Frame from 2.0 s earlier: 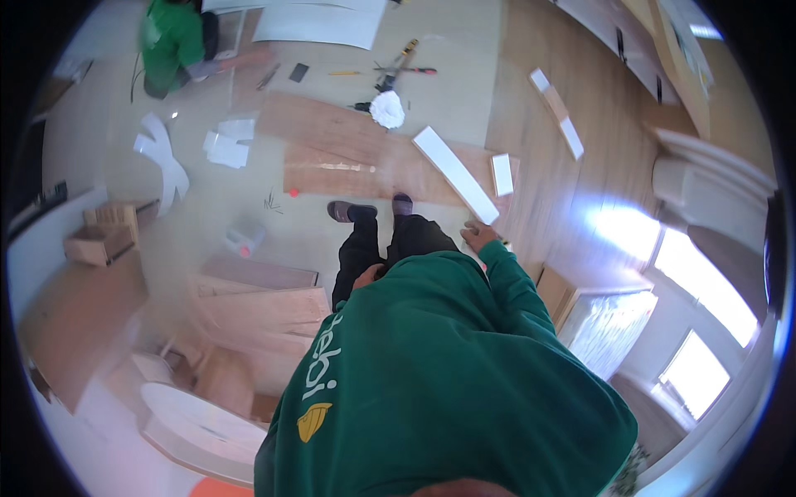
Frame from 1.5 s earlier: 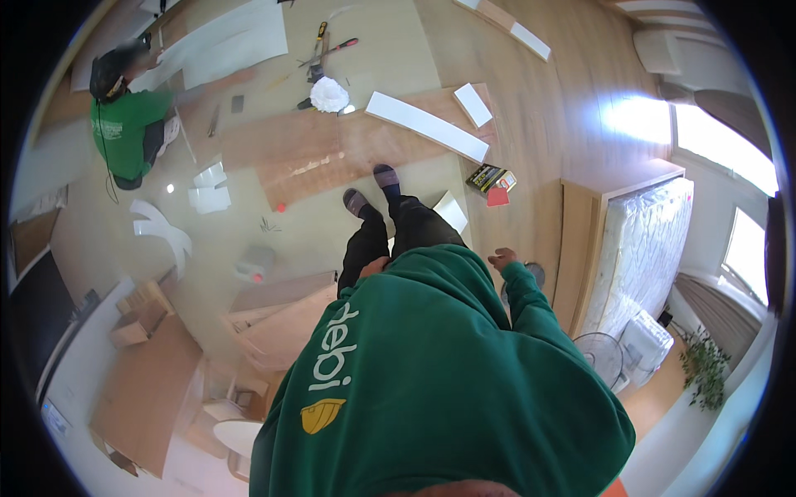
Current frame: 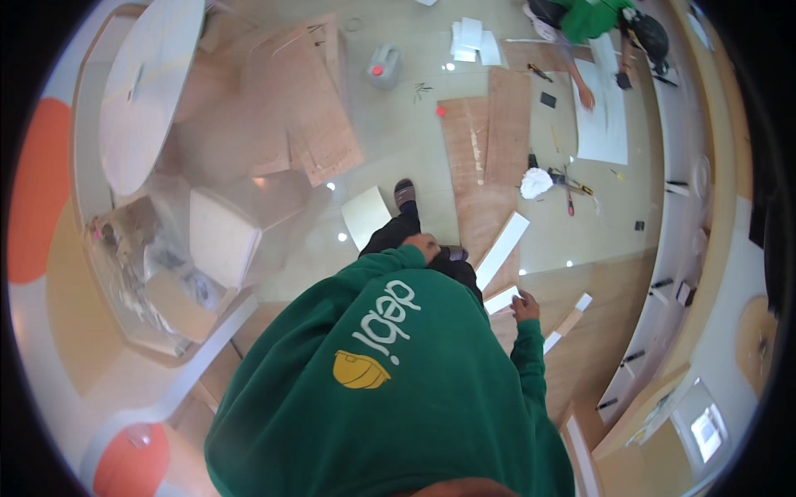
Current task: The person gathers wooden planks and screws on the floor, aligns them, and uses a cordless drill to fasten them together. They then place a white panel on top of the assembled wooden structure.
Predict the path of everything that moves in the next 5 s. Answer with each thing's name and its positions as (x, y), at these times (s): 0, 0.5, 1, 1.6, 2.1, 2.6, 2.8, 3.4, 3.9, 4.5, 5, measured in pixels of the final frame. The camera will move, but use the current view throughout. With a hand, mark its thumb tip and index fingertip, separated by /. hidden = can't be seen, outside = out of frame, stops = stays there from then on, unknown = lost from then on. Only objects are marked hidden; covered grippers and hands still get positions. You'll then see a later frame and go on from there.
bunch of black screws: (422, 91) (422, 91) (422, 91) (422, 91) (422, 91) (419, 97) (416, 101) (418, 103) (420, 102) (394, 119) (399, 116)
left hand: (437, 248)/(434, 243) (336, 232)/(337, 236) (372, 221)/(370, 218) (373, 192)/(370, 189) (417, 166)/(413, 161) (433, 133)/(431, 133) (425, 127)/(426, 130) (419, 120)/(421, 123) (412, 119)/(414, 121) (387, 120)/(398, 122) (395, 115)/(404, 116)
right hand: (512, 297)/(518, 289) (490, 280)/(497, 276) (491, 291)/(497, 289) (462, 171)/(464, 167) (429, 100)/(423, 95) (417, 105)/(423, 98) (418, 106)/(421, 103) (421, 108)/(425, 106) (422, 106)/(425, 106) (396, 121)/(394, 115) (419, 133)/(422, 131)

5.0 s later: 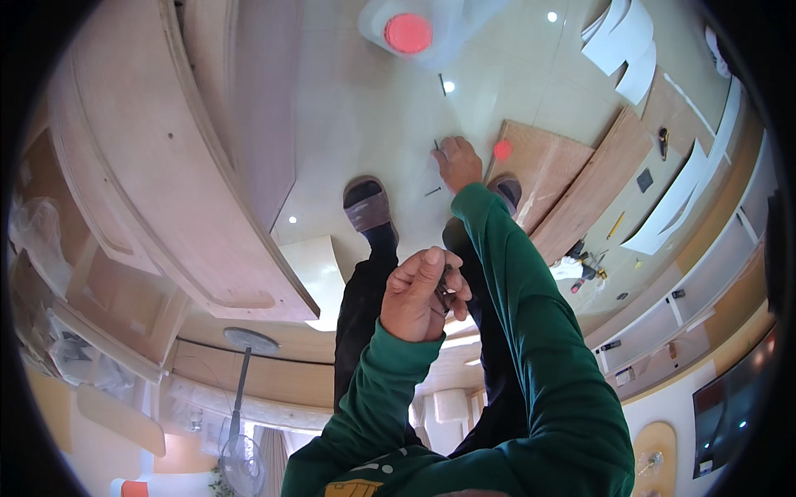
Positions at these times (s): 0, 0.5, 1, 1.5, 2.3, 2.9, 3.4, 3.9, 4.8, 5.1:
bunch of black screws: (444, 293) (452, 299) (461, 304) (415, 257) (450, 304) (446, 485) outside (504, 485) (553, 413) (515, 422)
left hand: (428, 255)/(453, 267) (507, 323)/(525, 323) (456, 271)/(487, 272) (379, 222)/(420, 215) (434, 254)/(465, 267) (439, 453)/(452, 460) outside (526, 476)/(513, 480) (566, 411)/(559, 413) (548, 419)/(542, 420)
right hand: (434, 154)/(442, 148) (422, 204)/(426, 195) (442, 89)/(446, 88) (466, 258)/(476, 253) unknown

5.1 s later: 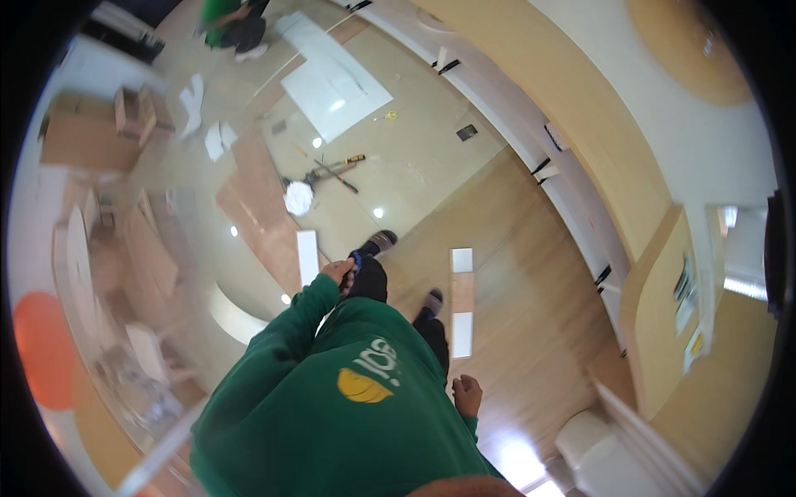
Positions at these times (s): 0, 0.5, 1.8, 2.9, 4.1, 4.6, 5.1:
bunch of black screws: (332, 308) (371, 383) hidden (365, 316) stops
long white-faced plank: (307, 257) (307, 257) (307, 257) (307, 257) (308, 297) (310, 286) (318, 319)
short white-faced board: (350, 313) (350, 313) (350, 313) (350, 313) (349, 314) (354, 299) (353, 295)
long white-faced plank: (463, 303) (463, 303) (464, 291) (369, 274) (343, 310) stops
small plywood board: (463, 292) (463, 292) (477, 279) (379, 258) (373, 289) stops
black and yellow adhesive can: (296, 354) (296, 354) (296, 354) (291, 354) (291, 377) stops
left hand: (348, 262)/(349, 272) (367, 366)/(373, 370) (407, 292)/(406, 289) (293, 359)/(282, 376) (338, 338)/(313, 333) (327, 327)/(304, 317) (322, 340)/(331, 327)
right hand: (452, 381)/(459, 378) (479, 365)/(484, 357) (467, 296)/(489, 282) (387, 264)/(385, 238) (370, 304)/(346, 297) (369, 291)/(366, 297) (372, 284)/(362, 290)

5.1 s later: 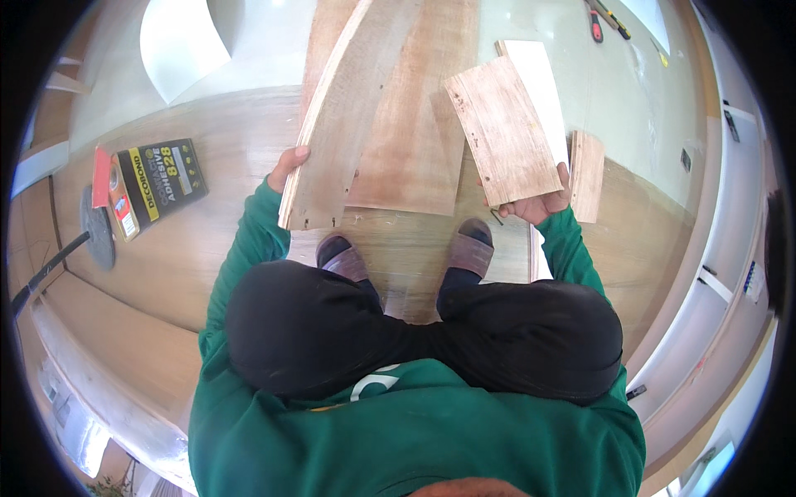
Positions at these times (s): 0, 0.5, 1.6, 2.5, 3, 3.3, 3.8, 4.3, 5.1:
long white-faced plank: (345, 93) (357, 100) (386, 62) (384, 94) (385, 95) (380, 75) (379, 68) (381, 57) (483, 101)
short white-faced board: (504, 132) (497, 131) (473, 168) (312, 161) (307, 163) (297, 151) (290, 139) (320, 138) (351, 175)
left hand: (304, 147)/(342, 143) (334, 115)/(356, 111) (428, 169)/(472, 108) (304, 147)/(299, 142) (296, 150)/(293, 145) (287, 154)/(280, 139) (285, 162)/(277, 141) (300, 171)/(291, 146) (354, 179)/(363, 168)
right hand: (567, 161)/(504, 145) (556, 160)/(501, 148) (518, 131)/(464, 164) (415, 178)/(435, 133) (400, 150)/(422, 111) (449, 129)/(445, 98) (372, 138)/(409, 85) (368, 141)/(408, 86) (519, 122)/(485, 109)

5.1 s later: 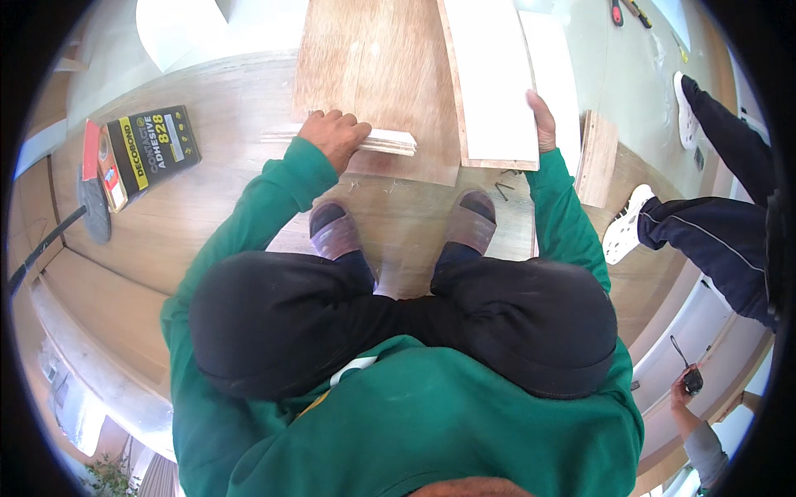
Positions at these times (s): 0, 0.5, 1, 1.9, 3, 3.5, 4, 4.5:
long white-faced plank: (491, 68) (446, 71) (432, 65) (427, 45) (427, 46) (428, 61) (435, 13) (445, 10)
short white-faced board: (348, 140) (340, 145) (340, 141) (350, 139) (326, 134) (331, 137) stops
left hand: (350, 145)/(361, 133) (348, 151)/(361, 140) (361, 151)/(379, 135) (404, 149)/(398, 126) (393, 152)/(388, 132) (398, 153)/(394, 133) (385, 155)/(385, 138) (383, 152)/(379, 136)
right hand: (530, 93)/(494, 79) (456, 108)/(452, 79) (423, 84)/(432, 56) (409, 66)/(427, 46) (408, 155)/(416, 141) (408, 152)/(421, 144) (410, 152)/(415, 146) (433, 151)/(439, 136)

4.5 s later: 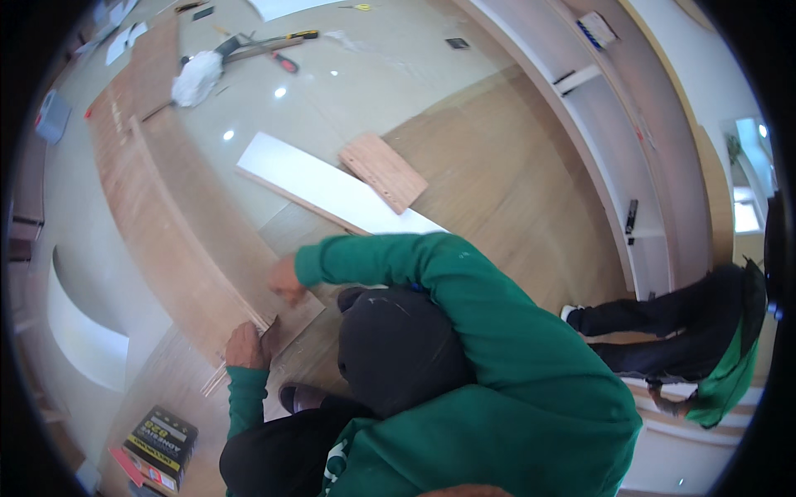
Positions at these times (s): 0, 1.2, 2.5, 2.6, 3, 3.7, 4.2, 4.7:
short white-faced board: (231, 364) (223, 369) (227, 363) (226, 364) (223, 365) (225, 360) (225, 360) (234, 346)
left hand: (265, 337)/(252, 331) (259, 344)/(250, 338) (266, 339)/(251, 325) (265, 338)/(250, 324) (269, 348)/(245, 322) (204, 325)/(184, 305) (243, 375)/(213, 349) (242, 360)/(208, 319)
right hand: (291, 302)/(286, 289) (232, 202)/(233, 197) (242, 198)/(243, 183) (244, 196)/(244, 182) (239, 200)/(239, 186) (213, 216)/(213, 208) (216, 193)/(218, 186) (323, 224)/(325, 221)

